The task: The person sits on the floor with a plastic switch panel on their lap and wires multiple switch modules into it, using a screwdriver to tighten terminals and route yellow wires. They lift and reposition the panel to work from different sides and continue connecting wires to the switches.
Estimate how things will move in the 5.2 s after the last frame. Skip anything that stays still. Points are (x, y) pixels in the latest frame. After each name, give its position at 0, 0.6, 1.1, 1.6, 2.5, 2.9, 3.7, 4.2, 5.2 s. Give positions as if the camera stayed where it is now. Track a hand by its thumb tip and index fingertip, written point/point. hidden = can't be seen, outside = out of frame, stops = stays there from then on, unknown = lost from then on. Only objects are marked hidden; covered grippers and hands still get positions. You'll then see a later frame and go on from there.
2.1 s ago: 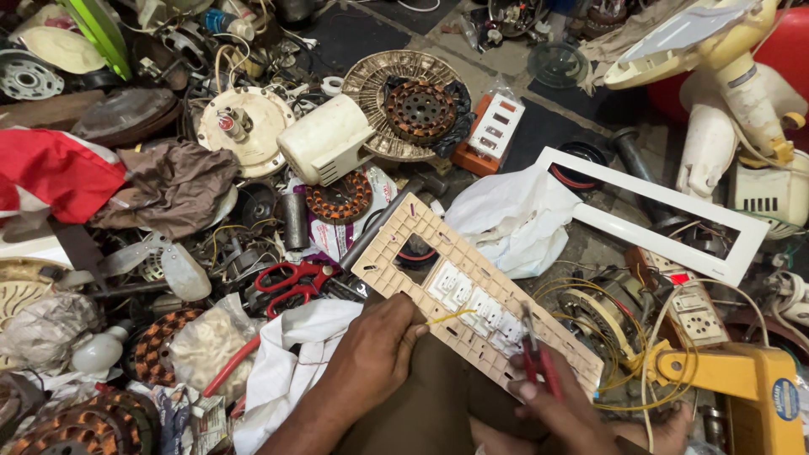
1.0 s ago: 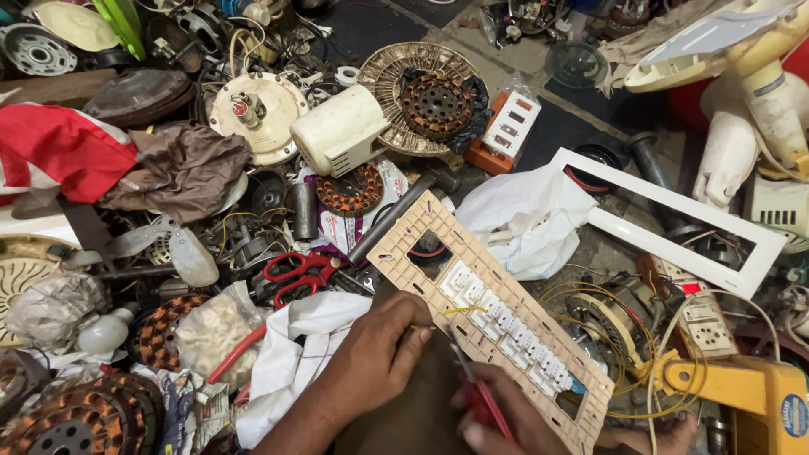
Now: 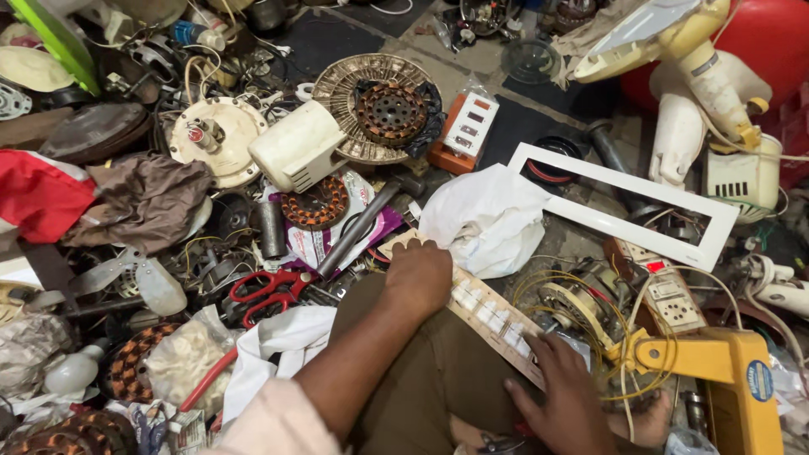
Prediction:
beige plastic switch panel: (478, 307) (479, 308) (500, 286) (530, 268) (605, 285) (584, 314) (574, 325) (429, 258) (436, 333)
red-handled wire cutter: (508, 444) (508, 444) (508, 444) (508, 444) (508, 444) (508, 444) (508, 444) (508, 444) (637, 414)
short yellow wire: hidden hidden hidden hidden (658, 270) (636, 279) (622, 305) (434, 187) (431, 309)
left hand: (441, 280)/(439, 272) (450, 264)/(452, 257) (499, 277)/(506, 274) (517, 291)/(482, 235) (584, 257)/(572, 251) (574, 285)/(566, 277) (571, 290)/(560, 286) (415, 210)/(414, 218) (417, 313)/(420, 295)
right hand: (515, 387)/(533, 340) (497, 355)/(503, 301) (476, 336)/(508, 259) (509, 308)/(538, 265) (612, 269)/(624, 249) (599, 282)/(606, 275) (624, 289)/(624, 275) (585, 413)/(596, 379) (615, 404)/(627, 363)

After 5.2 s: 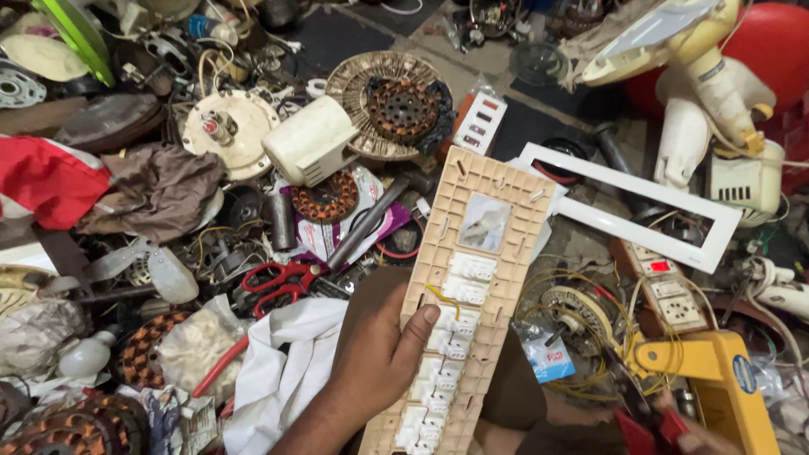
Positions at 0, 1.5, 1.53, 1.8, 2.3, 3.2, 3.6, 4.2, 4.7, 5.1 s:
beige plastic switch panel: (453, 322) (466, 321) (466, 322) (467, 320) (481, 321) (502, 318) (503, 321) (526, 326) (560, 327) (575, 337)
red-handled wire cutter: (638, 411) (515, 367) (514, 368) (527, 363) (547, 357) (538, 361) (547, 362) (568, 411) (588, 454) (588, 454)
short yellow wire: (446, 301) (485, 297) (485, 298) (495, 300) (508, 310) (492, 333) (491, 308) (538, 320) (576, 330) (600, 328)
left hand: (430, 306)/(432, 289) (445, 317)/(437, 317) (446, 318)/(439, 319) (449, 315)/(444, 311) (459, 321)/(452, 316) (465, 323)/(468, 310) (468, 321)/(467, 312) (505, 317)/(495, 314) (539, 332)/(525, 323) (556, 331)/(541, 311)
right hand: (617, 401)/(629, 362) (511, 392)/(527, 339) (511, 392)/(528, 338) (527, 399)/(535, 325) (572, 409)/(545, 316) (543, 379)/(583, 336) (551, 387)/(590, 336) (583, 381)/(599, 340) (608, 300)/(596, 291) (646, 288)/(632, 281)

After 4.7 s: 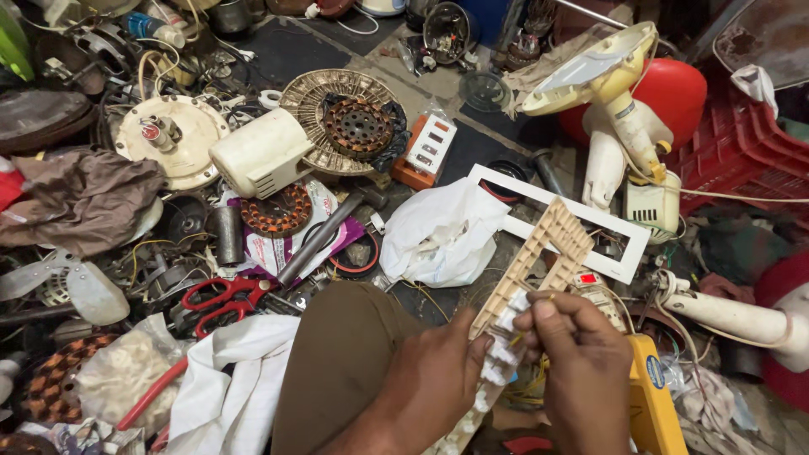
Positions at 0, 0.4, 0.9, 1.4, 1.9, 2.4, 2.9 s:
beige plastic switch panel: (503, 335) (516, 343) (541, 317) (586, 301) (583, 365) (433, 306) (390, 436)
short yellow wire: (517, 337) (537, 335) (567, 303) (583, 336) (577, 398) hidden hidden
left hand: (485, 340)/(472, 332) (499, 338)/(487, 321) (523, 314)/(511, 301) (565, 324)/(562, 291) (549, 387)/(525, 354) (443, 331)/(444, 293) (445, 406)/(414, 389)
right hand: (543, 309)/(534, 300) (574, 297)/(563, 291) (620, 278)/(606, 270) (605, 354)/(610, 338) (600, 438)/(592, 411) (463, 351)/(471, 353) outside

